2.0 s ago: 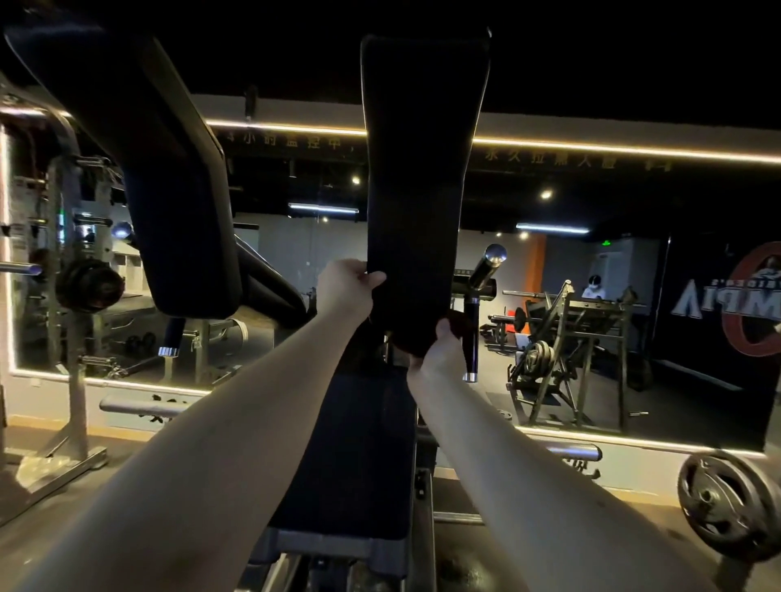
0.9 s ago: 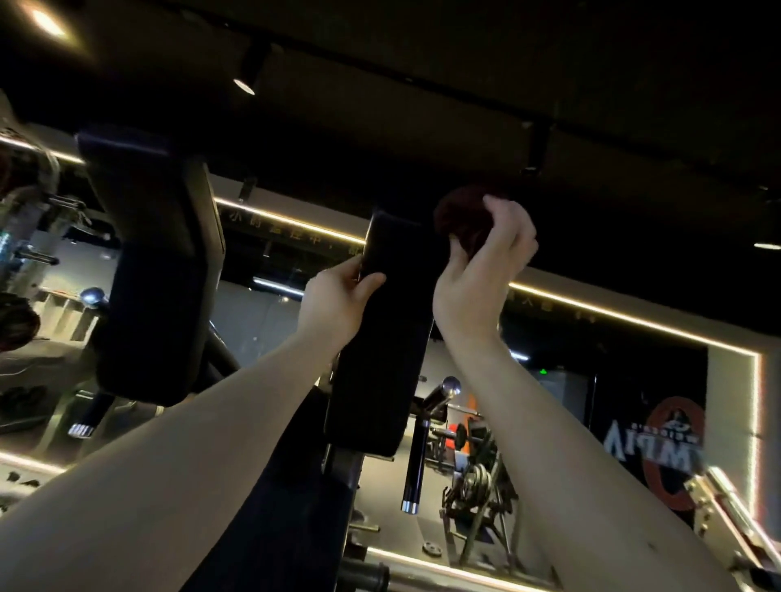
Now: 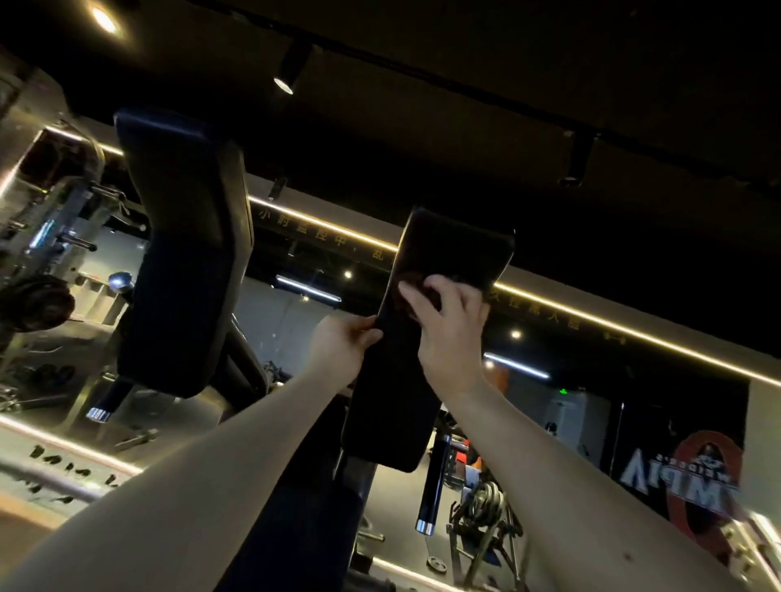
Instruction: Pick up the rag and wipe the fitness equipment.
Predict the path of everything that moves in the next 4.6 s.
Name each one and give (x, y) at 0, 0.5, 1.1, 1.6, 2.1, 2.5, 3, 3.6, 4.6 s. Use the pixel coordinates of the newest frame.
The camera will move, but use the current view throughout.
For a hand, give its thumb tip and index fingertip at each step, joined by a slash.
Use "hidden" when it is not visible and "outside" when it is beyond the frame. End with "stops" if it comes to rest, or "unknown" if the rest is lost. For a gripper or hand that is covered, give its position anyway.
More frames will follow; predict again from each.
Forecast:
dark red rag: (425, 294) (431, 319) (379, 334) outside hidden hidden hidden hidden (164, 176)
left hand: (378, 335)/(381, 325) (353, 408)/(360, 391) (350, 417)/(353, 409) outside unknown
right hand: (426, 317)/(413, 287) (433, 340)/(423, 312) (394, 359)/(379, 326) outside unknown

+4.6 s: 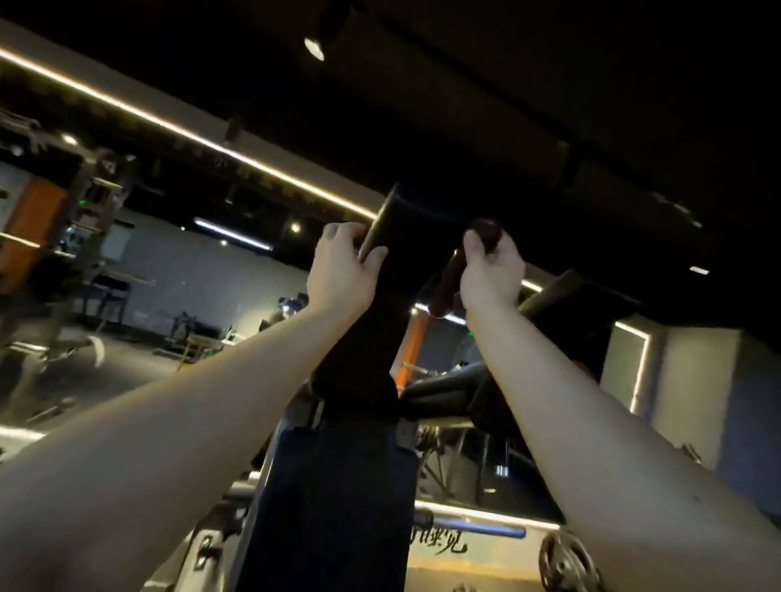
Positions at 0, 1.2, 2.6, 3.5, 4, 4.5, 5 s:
dark red rag: (464, 259) (441, 277) (407, 341) (353, 365) (388, 190) (345, 249) (321, 307)
left hand: (384, 246)/(365, 227) (375, 241)/(369, 213) (332, 347)/(329, 322) (356, 348)/(349, 327) (375, 209)/(381, 169) (355, 265)/(362, 261) (327, 325)/(339, 323)
right hand: (472, 234)/(476, 226) (449, 258)/(453, 249) (415, 317)/(414, 312) (367, 351)/(356, 340) (415, 249)/(448, 235) (406, 267)/(436, 252) (398, 308)/(415, 291)

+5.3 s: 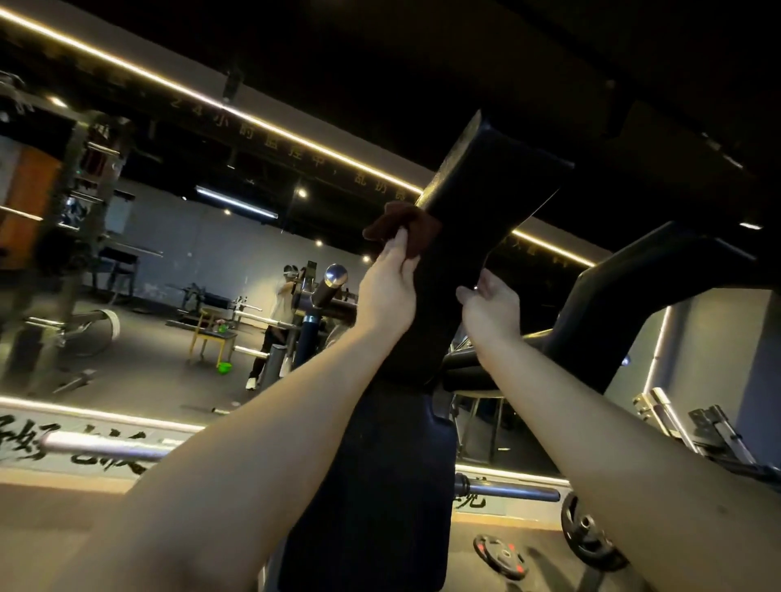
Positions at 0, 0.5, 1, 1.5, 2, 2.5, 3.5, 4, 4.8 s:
dark red rag: (403, 226) (386, 265) (361, 410) (412, 400) (358, 379) (472, 262) (398, 314) (388, 371) (459, 245)
left hand: (412, 257)/(409, 230) (396, 294)/(396, 276) (372, 400)/(374, 416) (380, 346)/(375, 334) (380, 324)/(377, 317) (393, 305)/(390, 281) (373, 328)/(380, 307) (371, 335)/(373, 316) (413, 237)/(410, 221)
right hand: (463, 288)/(469, 264) (442, 326)/(456, 291) (390, 390)/(379, 398) (434, 385)/(442, 378) (376, 374)/(378, 370) (471, 274)/(485, 254) (410, 318)/(407, 301) (394, 386)/(392, 370) (462, 256)/(461, 241)

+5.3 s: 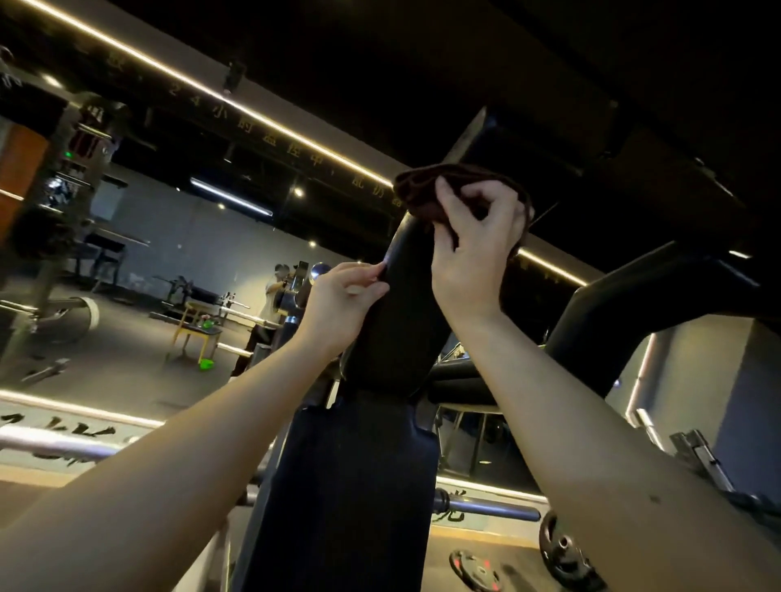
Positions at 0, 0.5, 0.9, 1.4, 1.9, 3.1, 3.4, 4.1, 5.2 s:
dark red rag: (454, 193) (380, 353) outside outside outside outside outside (314, 565) (365, 388)
left hand: (382, 288)/(382, 267) (339, 385)/(348, 363) outside outside outside outside outside (315, 567)/(317, 562) (325, 459)/(330, 418)
right hand: (446, 218)/(449, 186) (379, 382)/(377, 349) outside outside outside outside outside (326, 547)/(322, 537) (355, 397)/(367, 377)

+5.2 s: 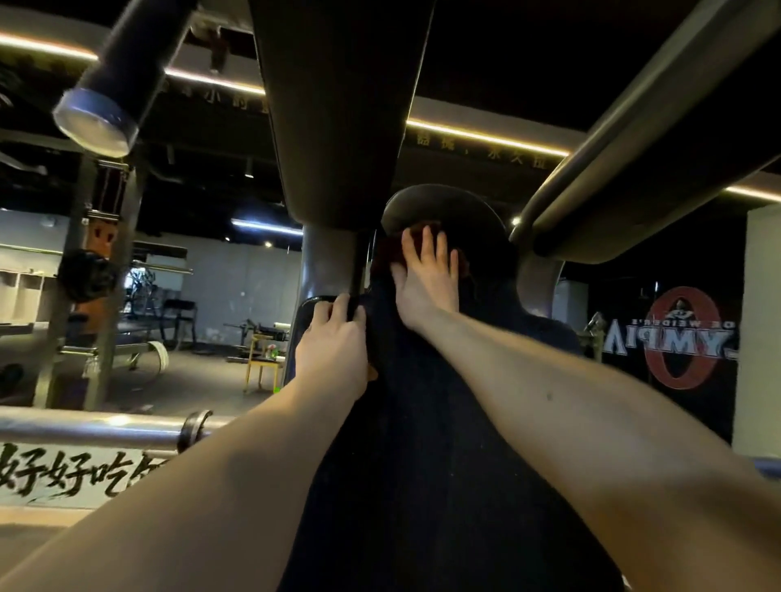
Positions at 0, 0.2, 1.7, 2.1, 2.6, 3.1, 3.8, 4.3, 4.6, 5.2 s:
dark red rag: (412, 247) (421, 194) (476, 255) (532, 304) (576, 354) (571, 402) (577, 435) (569, 475) (497, 572) outside
left hand: (367, 368)/(360, 298) (374, 372)/(362, 302) (368, 368)/(356, 300) (370, 366)/(357, 300) (446, 467)/(414, 380) (440, 474)/(418, 389) (411, 563)/(389, 457) (412, 568)/(391, 464) outside/(396, 510) outside/(401, 550)
right hand: (398, 263)/(412, 230) (404, 212)/(411, 182) (446, 264)/(467, 247) (511, 310)/(530, 295) (556, 364)/(574, 345) (559, 431)/(571, 394) (551, 449)/(572, 424) (564, 510)/(573, 466) outside/(475, 564) outside

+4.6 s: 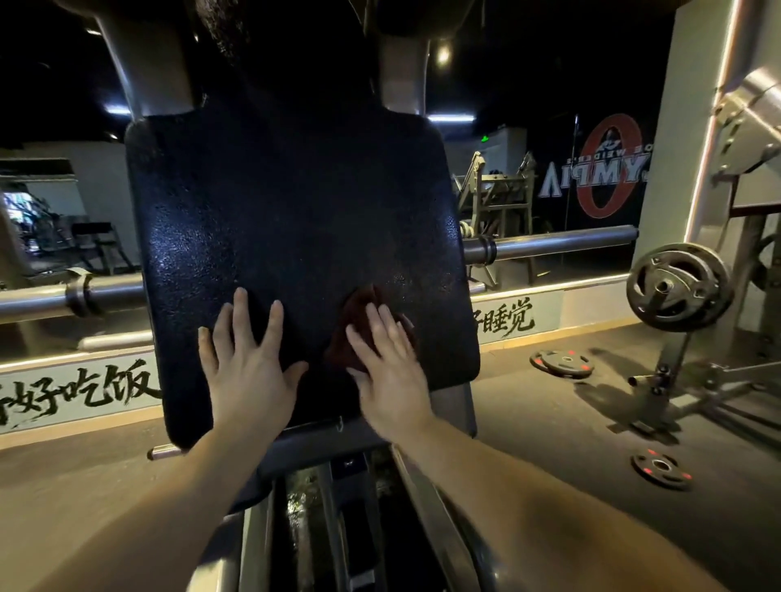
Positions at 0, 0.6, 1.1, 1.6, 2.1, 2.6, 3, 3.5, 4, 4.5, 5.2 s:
dark red rag: (370, 327) (371, 364) (436, 353) (312, 418) (237, 315) (147, 122) (215, 147) (294, 147) (176, 184) (182, 223) (175, 290)
left hand: (303, 363)/(274, 299) (317, 398)/(283, 326) (317, 398)/(289, 328) (284, 393)/(268, 370) (243, 304)/(237, 289) (155, 125)/(146, 105) (267, 159)/(265, 136) (289, 161)/(291, 139) (164, 190)/(162, 164) (179, 233)/(180, 202) (169, 305)/(175, 268)
right hand: (355, 367)/(352, 326) (348, 390)/(360, 350) (406, 381)/(422, 346) (316, 368)/(308, 396) (250, 290)/(231, 296) (295, 255)/(305, 205) (312, 256)/(328, 209) (314, 260)/(329, 215) (311, 260)/(328, 213) (312, 259)/(328, 211) (362, 316)/(380, 274)

